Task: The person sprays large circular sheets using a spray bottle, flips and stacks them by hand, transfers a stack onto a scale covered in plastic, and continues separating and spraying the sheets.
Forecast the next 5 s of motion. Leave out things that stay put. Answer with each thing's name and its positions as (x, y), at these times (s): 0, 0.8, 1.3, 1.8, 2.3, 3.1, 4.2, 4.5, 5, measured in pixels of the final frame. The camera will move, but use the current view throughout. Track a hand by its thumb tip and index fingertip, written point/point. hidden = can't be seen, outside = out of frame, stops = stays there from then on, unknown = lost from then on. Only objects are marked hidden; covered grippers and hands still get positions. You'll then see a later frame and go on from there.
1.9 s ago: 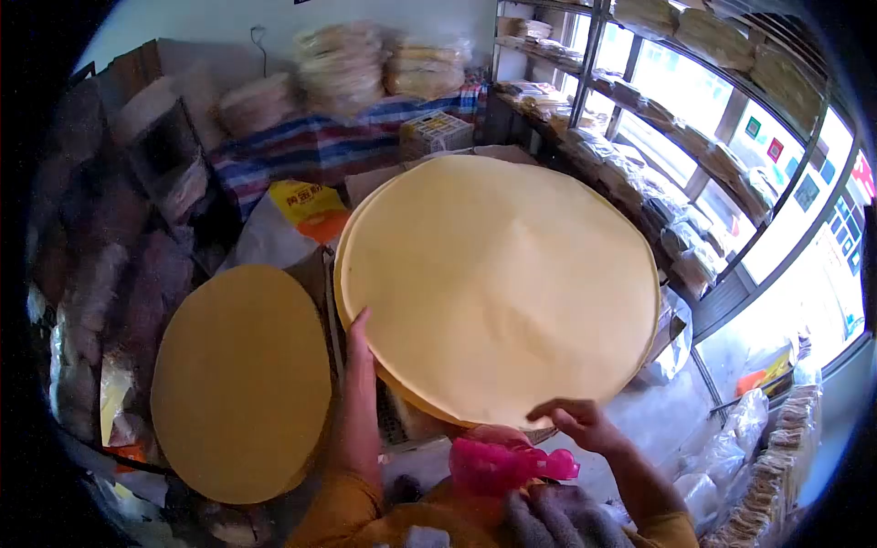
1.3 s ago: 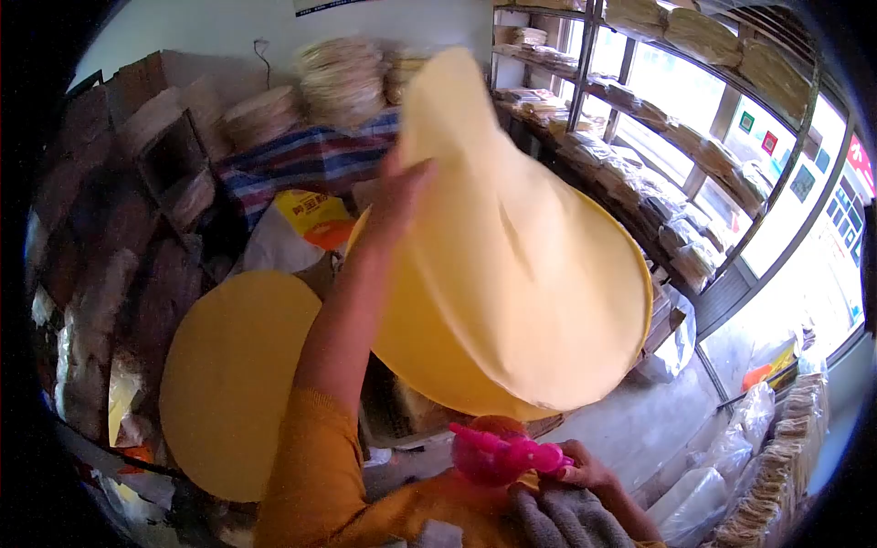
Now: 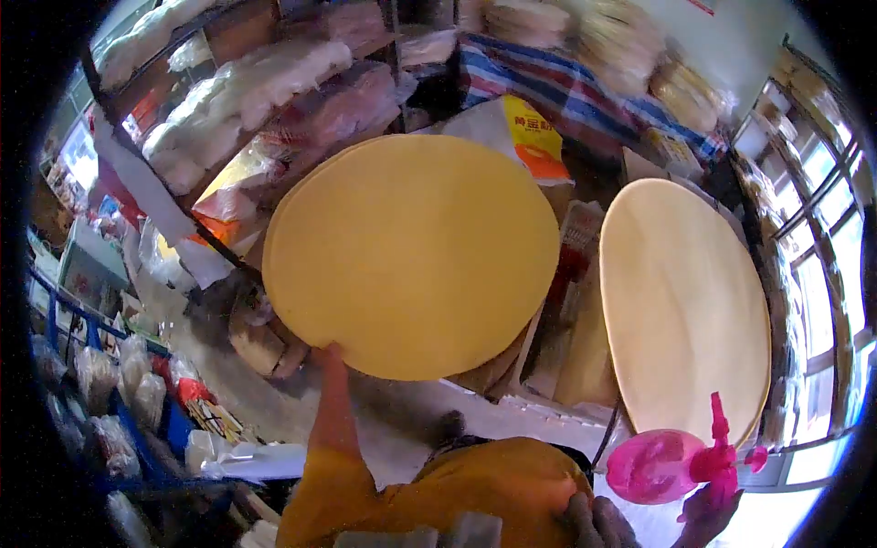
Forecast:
pink spray bottle: (671, 466) (704, 493) (746, 467) (805, 410) (742, 524) (747, 469) (714, 515) (689, 505) (658, 498)
large round yellow sheet: (414, 256) (405, 251) (438, 255) (438, 255) (438, 255) (438, 255) (438, 255) (438, 255) hidden
large round yellow sheet: (685, 310) (685, 310) (685, 310) (685, 310) (693, 338) (692, 337) (621, 310) (477, 284) (397, 261)
left hand: (330, 339)/(325, 333) (315, 347)/(311, 348) (444, 295)/(441, 294) (617, 309)/(604, 308) (649, 302)/(642, 298) (651, 275)/(648, 268) (505, 225)/(505, 219) (318, 256)/(317, 248) (302, 329)/(306, 327)
right hand: (742, 472)/(711, 478) (756, 515)/(746, 512) (787, 449)/(771, 466) unknown

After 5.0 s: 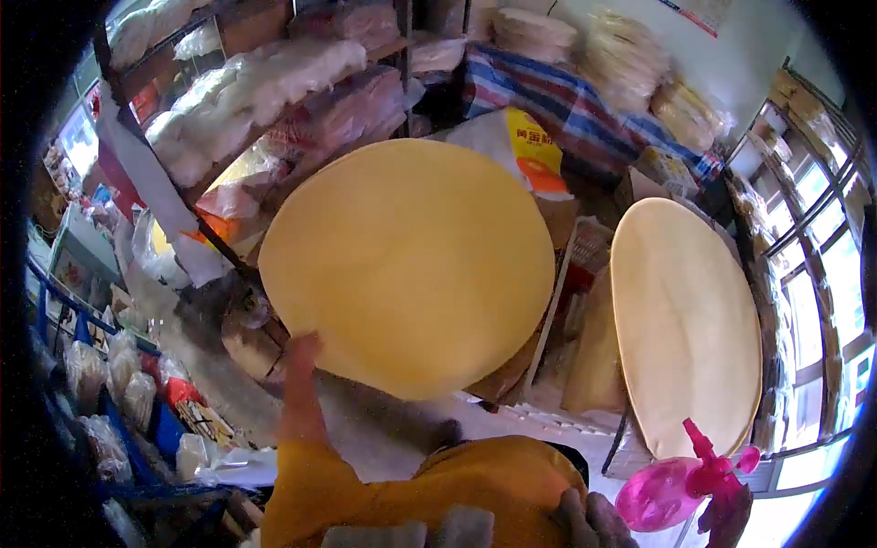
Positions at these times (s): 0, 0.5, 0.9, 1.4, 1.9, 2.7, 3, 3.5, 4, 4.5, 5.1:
pink spray bottle: (677, 489) (668, 501) (690, 503) (745, 435) (781, 451) (763, 438) (718, 485) (670, 490) (657, 474) (657, 470) (669, 465)
large round yellow sheet: (407, 269) (408, 261) (413, 260) (426, 257) stops
large round yellow sheet: (687, 326) (687, 326) (687, 326) (687, 326) (687, 326) (687, 326) (687, 326) (684, 350) stops
left hand: (309, 335)/(312, 332) (333, 352)/(330, 350) (329, 359)/(328, 361) (576, 322)/(573, 320) (615, 310)/(606, 321) (624, 315)/(612, 310) (630, 312)/(619, 312) (631, 326)/(624, 335) (647, 313)/(641, 327) (639, 375)/(629, 382) (660, 360)/(648, 364)
right hand: (742, 485)/(715, 496) (742, 493)/(715, 500) (761, 499)/(740, 501) (792, 414)/(778, 430) (821, 442)/(809, 450) (807, 444)/(790, 449) (768, 468)/(750, 485) (720, 514)/(699, 511) (701, 508)/(698, 492) (712, 490)/(696, 480) (665, 396)/(667, 397)

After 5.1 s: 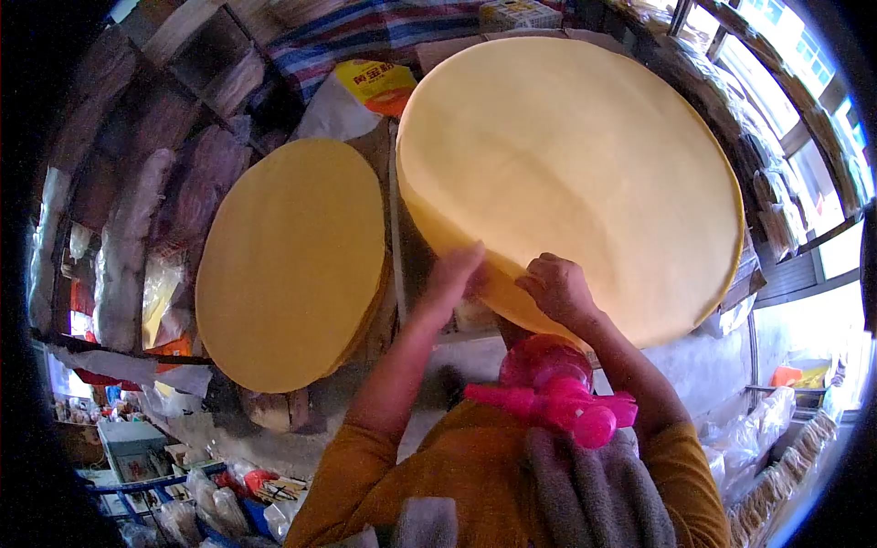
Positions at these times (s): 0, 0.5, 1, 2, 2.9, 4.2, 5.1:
pink spray bottle: (552, 392) (552, 392) (552, 392) (552, 392) (552, 392) (552, 392) (682, 468)
large round yellow sheet: (570, 190) (570, 189) (568, 188) (568, 187) (565, 186) (583, 172) (659, 106)
left hand: (477, 247)/(481, 253) (476, 250)/(484, 260) (467, 257)/(475, 263) (475, 249)/(482, 265) (483, 274)/(453, 251) (466, 208)/(502, 204) outside
right hand: (523, 284)/(533, 280) (524, 279)/(543, 280) (506, 283)/(515, 262) (495, 267)/(502, 261) (493, 294)/(504, 273) (613, 382)/(597, 340) (702, 511)/(724, 483)

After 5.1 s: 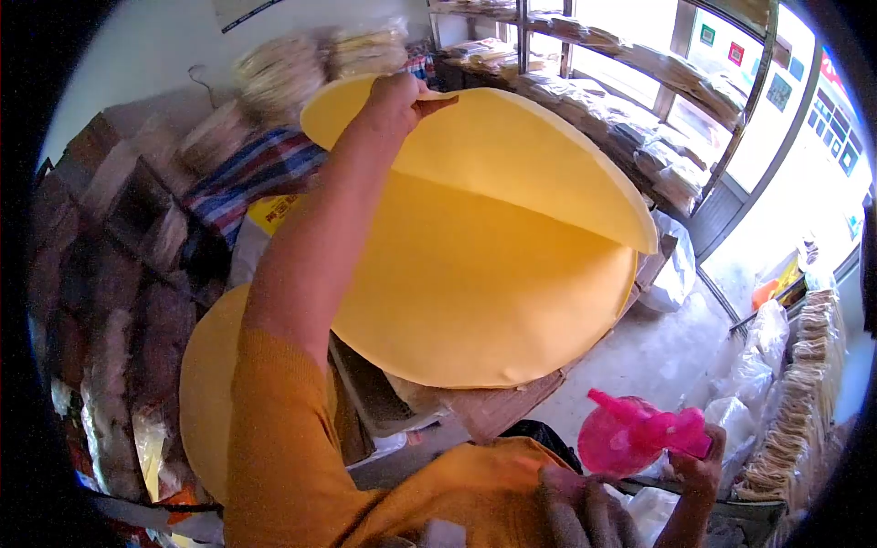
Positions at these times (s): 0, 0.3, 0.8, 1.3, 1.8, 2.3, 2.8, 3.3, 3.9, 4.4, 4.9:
pink spray bottle: (633, 434) (654, 418) (629, 403) (478, 434) (365, 456) (445, 423) (527, 419) (527, 372) (672, 245) (662, 377) (505, 266)
large round yellow sheet: (493, 162) (481, 123) (435, 264) (301, 395) (254, 412) (264, 411) (267, 405) (256, 402) stops
large round yellow sheet: (480, 285) (480, 285) (480, 285) (480, 285) (480, 285) (480, 285) (480, 285) (480, 285) (480, 285) (480, 285) (346, 285)
left hand: (423, 82)/(422, 80) (366, 81)/(372, 74) (298, 344)/(296, 338) (198, 472)/(194, 469) (247, 508)/(242, 506) (272, 511)/(271, 510) (276, 510)/(275, 509) (281, 409)/(283, 410) (341, 319)/(341, 318) (337, 327)/(331, 336) (332, 312)/(330, 319)
right hand: (679, 457)/(695, 424) (700, 432)/(702, 420) (693, 400)/(694, 393) (550, 404)/(555, 409) (384, 445)/(403, 451) (514, 402)/(519, 408) (619, 395)/(616, 386) (558, 293)/(578, 324) (731, 174)/(719, 205) (693, 299)/(696, 337) (556, 191)/(553, 235)

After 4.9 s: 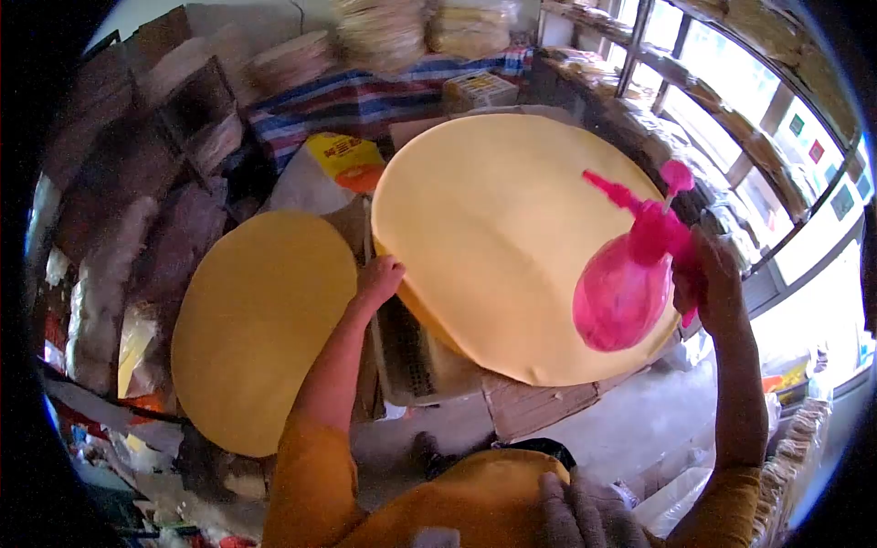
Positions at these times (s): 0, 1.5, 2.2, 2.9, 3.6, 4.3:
pink spray bottle: (632, 278) (692, 446) (684, 461) (674, 462) (673, 454) (680, 464)
large round yellow sheet: (526, 247) (528, 250) (529, 249) (528, 249) (538, 238) (541, 234)
left hand: (399, 266)/(393, 271) (415, 238)/(425, 253) (403, 253)/(396, 253) (506, 346)/(499, 326) (546, 333)/(535, 295) (457, 163)/(456, 153)
right hand: (699, 230)/(680, 266) (767, 464)/(747, 458) (754, 471)/(733, 473) (739, 470)/(723, 470) (738, 459)/(718, 462) (737, 471)/(716, 477)

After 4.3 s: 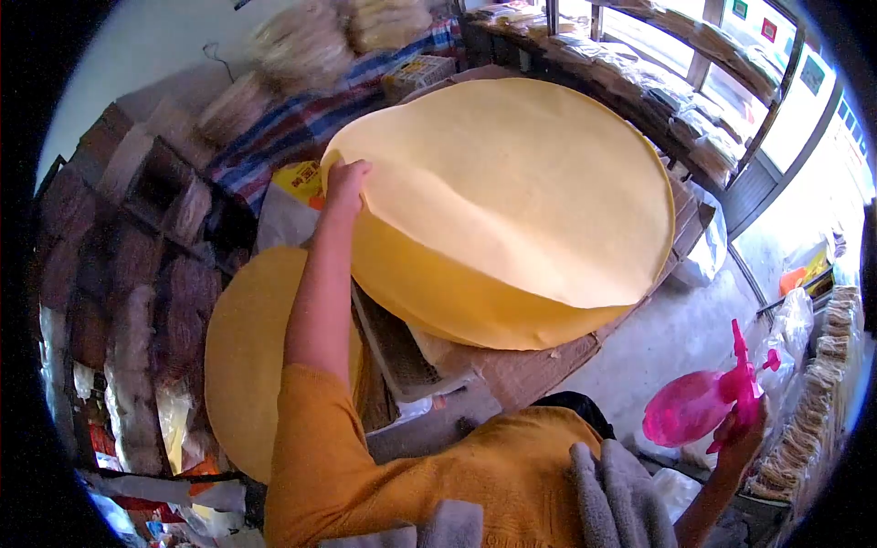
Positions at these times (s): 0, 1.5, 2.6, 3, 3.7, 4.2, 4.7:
pink spray bottle: (699, 401) (637, 431) (705, 427) (700, 441) (699, 426) (704, 378) (566, 271)
large round yellow sheet: (500, 195) (451, 185) (544, 118) (519, 102) (506, 58) (480, 232) (330, 340)
left hand: (368, 162)/(367, 152) (339, 137)/(346, 128) (418, 89)/(430, 81) outside/(442, 5) (307, 26)/(315, 27) (322, 299)/(320, 291) (193, 390)/(194, 384)
right hand: (766, 399)/(743, 409) (727, 446)/(701, 449) (755, 430)/(738, 431) (748, 444)/(730, 449) (755, 438)/(739, 438) (767, 362)/(747, 374) (670, 228)/(641, 241)

